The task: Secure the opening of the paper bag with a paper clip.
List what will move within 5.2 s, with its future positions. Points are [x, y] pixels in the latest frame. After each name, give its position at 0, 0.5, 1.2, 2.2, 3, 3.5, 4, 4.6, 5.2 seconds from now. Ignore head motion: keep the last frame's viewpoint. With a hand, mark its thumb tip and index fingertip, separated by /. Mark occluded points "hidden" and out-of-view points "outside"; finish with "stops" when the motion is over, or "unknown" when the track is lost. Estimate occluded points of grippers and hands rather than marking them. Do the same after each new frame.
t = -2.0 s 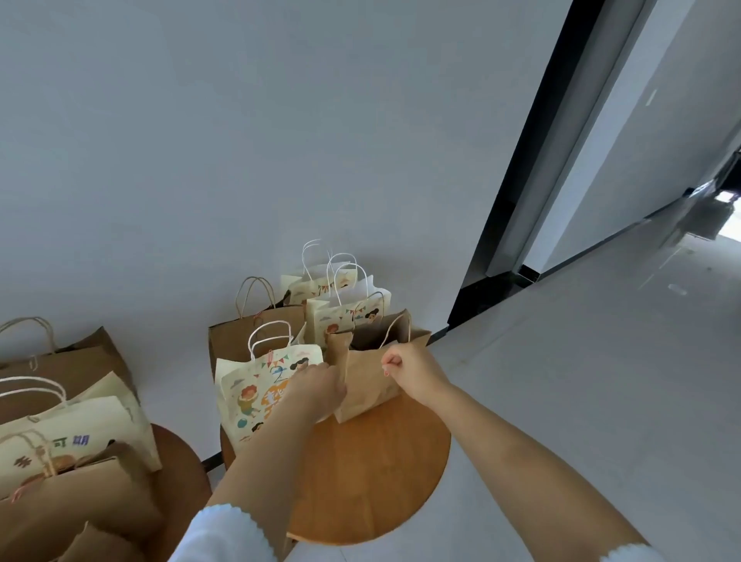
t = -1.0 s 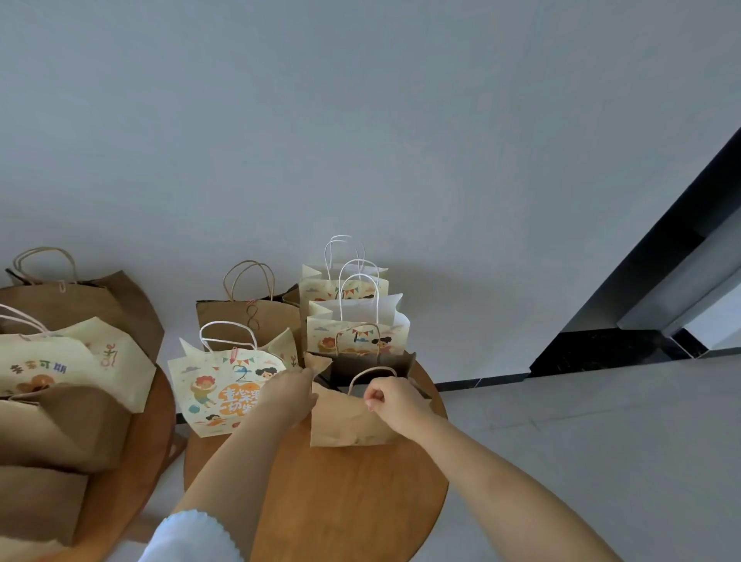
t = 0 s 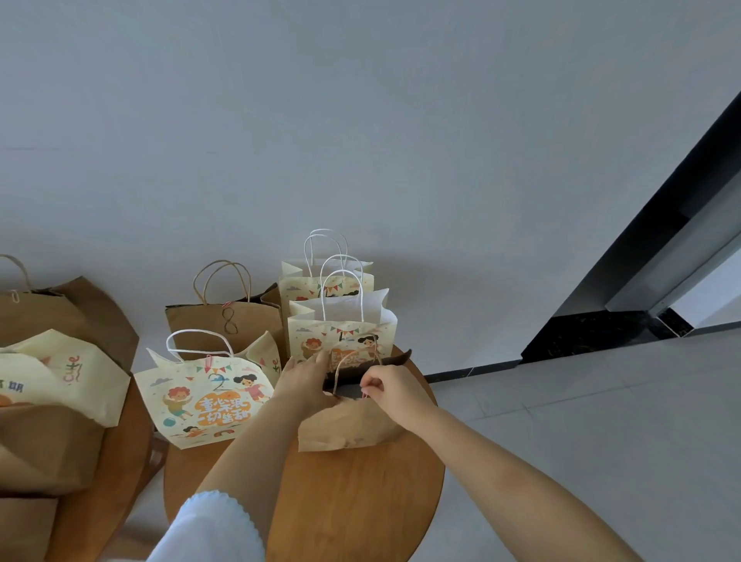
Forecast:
brown paper bag: [350, 415] [354, 417] [349, 418] [348, 419] [348, 417] [348, 417] [346, 415] [350, 417] [304, 447]
pink paper clip: [365, 394] [365, 389] hidden hidden hidden hidden [346, 384] [350, 399] [288, 420]
left hand: [341, 395]/[329, 355] [344, 382]/[329, 384] [345, 381]/[334, 382] [349, 381]/[341, 383] [346, 380]/[340, 385] [346, 379]/[340, 384] [342, 374]/[336, 377] [312, 401]/[314, 401] [238, 423]/[244, 412]
right hand: [363, 383]/[358, 380] [365, 381]/[360, 383] [361, 369]/[356, 369] [359, 369]/[352, 369] [362, 373]/[361, 369] [359, 367]/[352, 367] [363, 400]/[352, 374] [391, 393]/[407, 402] [336, 404]/[359, 402]

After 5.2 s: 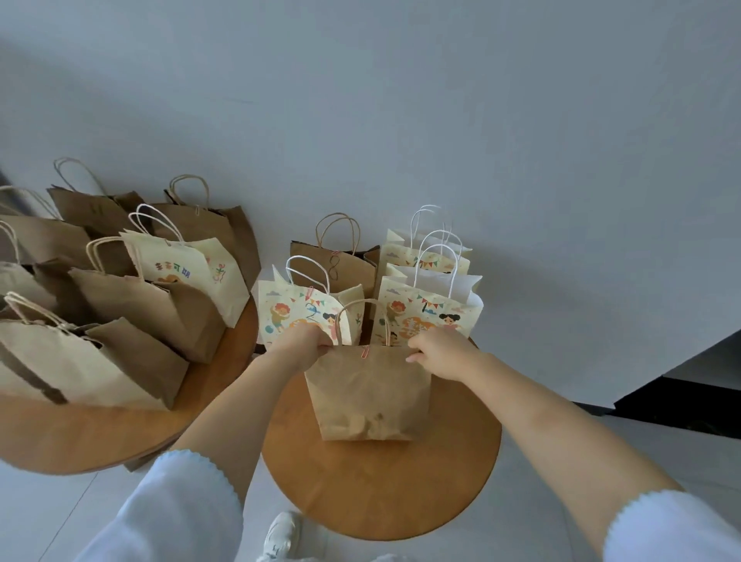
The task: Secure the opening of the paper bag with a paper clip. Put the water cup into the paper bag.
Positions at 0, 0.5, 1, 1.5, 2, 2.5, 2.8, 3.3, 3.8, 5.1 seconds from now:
brown paper bag: [368, 390] [298, 366] [295, 367] [288, 384] stops
pink paper clip: [365, 355] [293, 332] [290, 333] [283, 354] hidden hidden hidden hidden hidden hidden
left hand: [326, 343]/[332, 338] [261, 321]/[266, 321] [259, 320]/[266, 322] [235, 331]/[232, 325] outside outside outside outside outside outside
right hand: [409, 355]/[430, 357] [332, 335]/[335, 348] [325, 339]/[333, 345] [291, 319]/[306, 300] [47, 330]/[53, 296] outside outside outside outside outside

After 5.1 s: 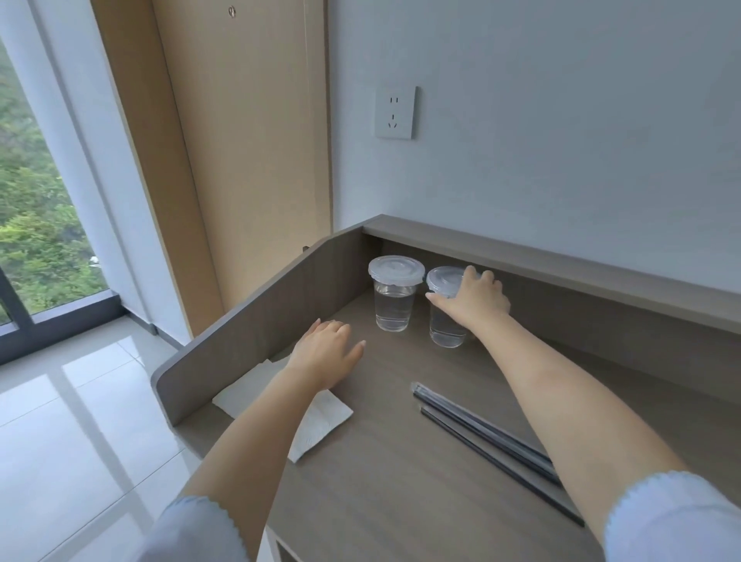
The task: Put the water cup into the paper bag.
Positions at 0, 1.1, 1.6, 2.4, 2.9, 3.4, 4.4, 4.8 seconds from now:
clear lidded water cup: [449, 307] [531, 417] hidden hidden hidden hidden hidden hidden
left hand: [360, 338]/[344, 339] [430, 442]/[412, 421] unknown
right hand: [426, 292]/[471, 269] [498, 392]/[552, 363] unknown

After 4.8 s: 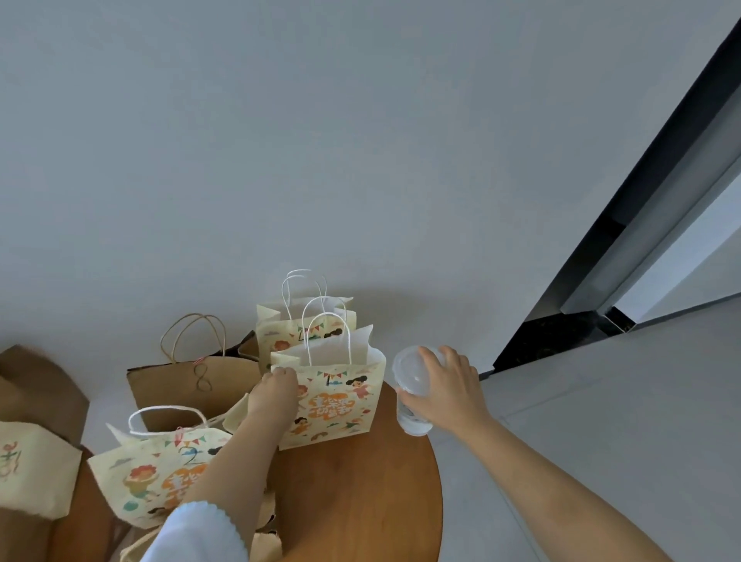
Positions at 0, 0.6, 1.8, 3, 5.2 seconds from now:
clear lidded water cup: [413, 392] [433, 371] [461, 381] [405, 499] hidden
cream cartoon-print paper bag: [330, 392] [344, 396] [388, 510] [384, 534] [399, 518]
left hand: [287, 392]/[290, 374] [292, 389]/[297, 395] outside outside/[359, 464] [388, 533]/[351, 469]
right hand: [397, 385]/[418, 344] [417, 366]/[430, 331] [454, 390]/[455, 335] [429, 542]/[374, 482] [373, 508]/[374, 487]

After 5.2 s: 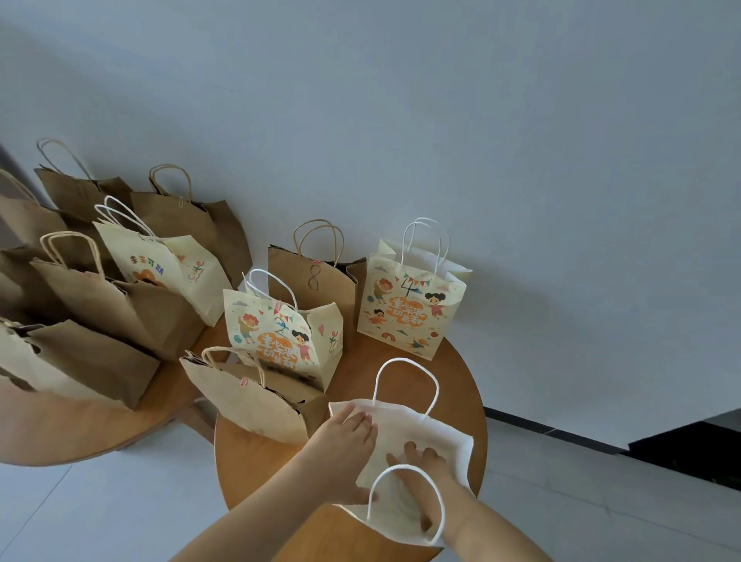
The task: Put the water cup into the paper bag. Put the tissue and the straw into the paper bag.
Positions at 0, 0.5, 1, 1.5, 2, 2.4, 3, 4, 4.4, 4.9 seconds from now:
cream cartoon-print paper bag: [399, 481] [377, 469] stops
left hand: [385, 486]/[384, 413] [390, 405]/[387, 391] [51, 323]/[52, 293] outside outside outside outside outside outside outside
right hand: [395, 466]/[407, 452] [424, 415]/[431, 406] [82, 335]/[97, 303] outside outside outside outside outside outside outside

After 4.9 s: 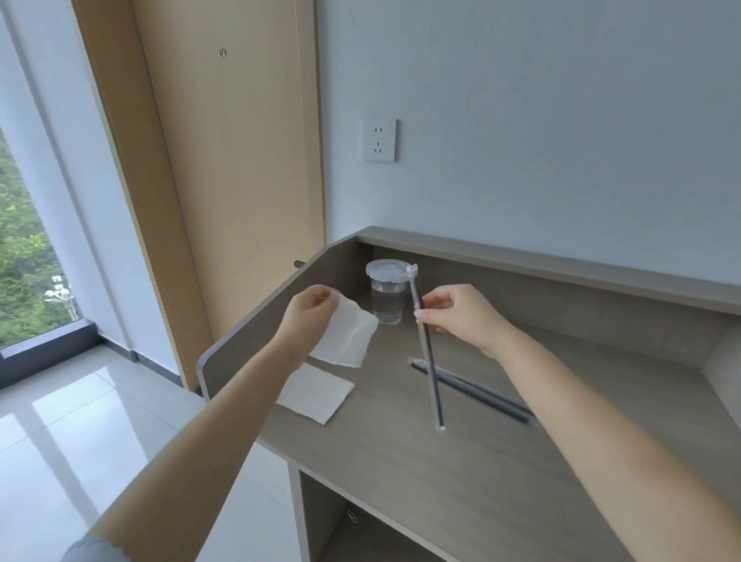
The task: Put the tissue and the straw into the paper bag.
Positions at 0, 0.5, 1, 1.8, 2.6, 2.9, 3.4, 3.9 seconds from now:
white tissue: [345, 333] [400, 358] [412, 331] outside hidden hidden hidden hidden
wrapped black straw: [427, 348] [400, 366] [409, 338] outside hidden hidden hidden hidden
left hand: [333, 290]/[345, 298] [377, 290]/[384, 304] [404, 357]/[412, 350] [639, 397]/[626, 385] unknown
right hand: [413, 313]/[411, 311] [397, 333]/[403, 328] [425, 313]/[425, 303] outside unknown

